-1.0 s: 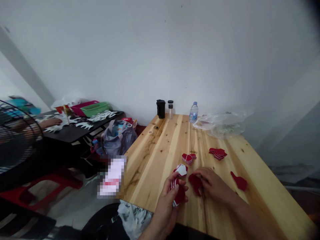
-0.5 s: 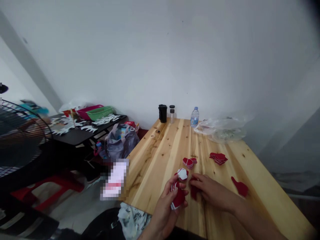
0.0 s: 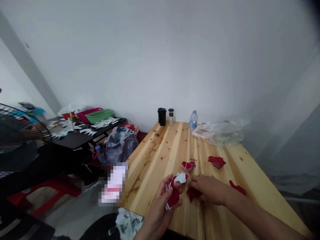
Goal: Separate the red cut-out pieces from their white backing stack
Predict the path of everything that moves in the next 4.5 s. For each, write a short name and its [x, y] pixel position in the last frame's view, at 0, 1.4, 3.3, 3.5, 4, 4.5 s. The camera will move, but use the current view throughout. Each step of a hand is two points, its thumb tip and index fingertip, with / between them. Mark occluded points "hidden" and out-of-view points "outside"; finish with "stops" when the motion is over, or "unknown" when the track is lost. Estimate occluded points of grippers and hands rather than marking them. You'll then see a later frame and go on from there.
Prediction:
stack of red and white cut-outs: [175, 191] [182, 191] [182, 190] [183, 192] [182, 195] [178, 188]
red cut-out piece: [194, 193] [196, 186] [196, 186] [196, 186] hidden hidden
left hand: [172, 187]/[172, 177] [181, 188]/[180, 178] [178, 185]/[178, 176] [179, 187]/[182, 179] [179, 192]/[181, 184] [179, 195]/[181, 186]
right hand: [200, 199]/[192, 191] [191, 208]/[185, 196] unknown

